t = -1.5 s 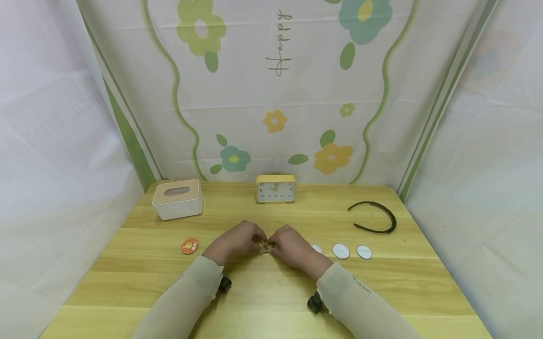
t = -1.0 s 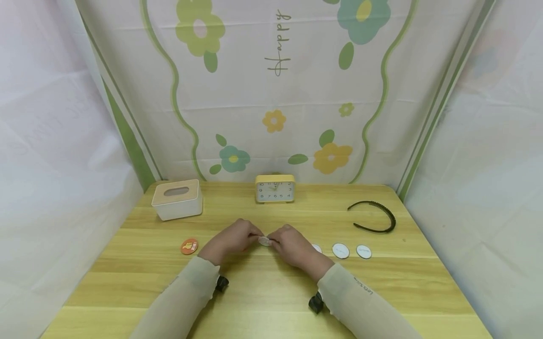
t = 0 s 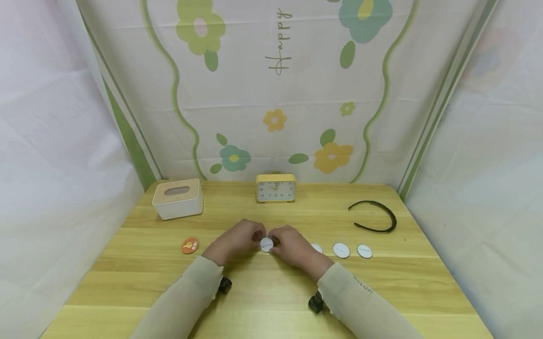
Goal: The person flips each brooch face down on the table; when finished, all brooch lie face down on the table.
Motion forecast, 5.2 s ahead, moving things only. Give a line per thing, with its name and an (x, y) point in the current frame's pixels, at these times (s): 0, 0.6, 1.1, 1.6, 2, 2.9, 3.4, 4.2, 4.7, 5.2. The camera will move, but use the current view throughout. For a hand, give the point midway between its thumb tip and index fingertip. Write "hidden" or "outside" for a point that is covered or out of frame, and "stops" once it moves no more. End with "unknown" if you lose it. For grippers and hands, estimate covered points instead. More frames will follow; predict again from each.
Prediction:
left hand: (263, 245) (263, 247) (263, 249) (248, 243) (240, 247) (242, 246) (241, 245) (242, 246) (240, 240) (243, 241)
right hand: (268, 247) (268, 249) (268, 250) (269, 250) (269, 250) (261, 249) (249, 250) (246, 248) (248, 243) (248, 243)

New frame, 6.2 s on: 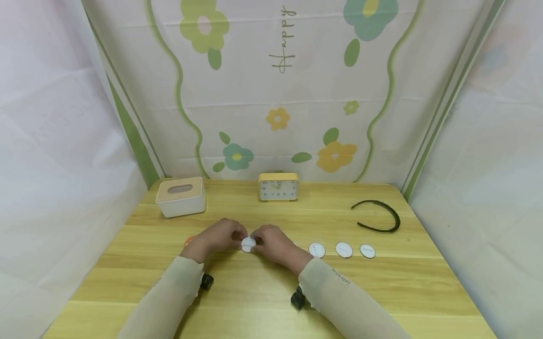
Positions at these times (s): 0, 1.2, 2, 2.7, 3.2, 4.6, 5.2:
left hand: (243, 245) (222, 242) (218, 244) (218, 245) (219, 245) (219, 241) (218, 234)
right hand: (249, 248) (250, 248) (251, 248) (237, 243) (230, 246) (223, 243) (225, 236)

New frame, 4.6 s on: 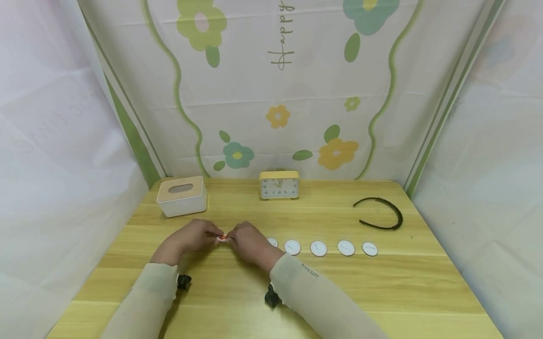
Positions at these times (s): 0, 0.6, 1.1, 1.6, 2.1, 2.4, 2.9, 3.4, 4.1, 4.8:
left hand: (220, 241) (219, 234) (220, 236) (222, 240) (222, 242) (214, 235) (193, 240) stops
right hand: (224, 242) (226, 236) (226, 239) (227, 243) (228, 242) (228, 243) (229, 242) (229, 242) (218, 241) (205, 241)

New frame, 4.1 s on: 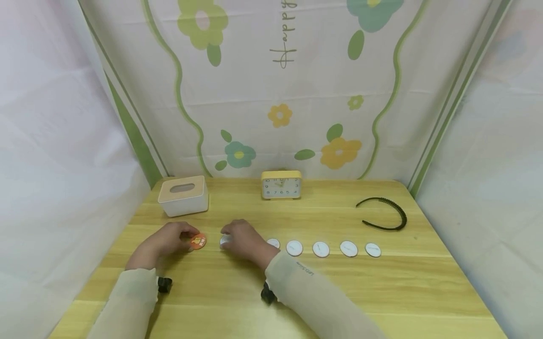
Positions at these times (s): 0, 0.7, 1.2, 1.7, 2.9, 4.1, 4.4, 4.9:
right hand: (219, 241) (207, 241) (202, 244) (200, 246) (199, 238) (205, 243) stops

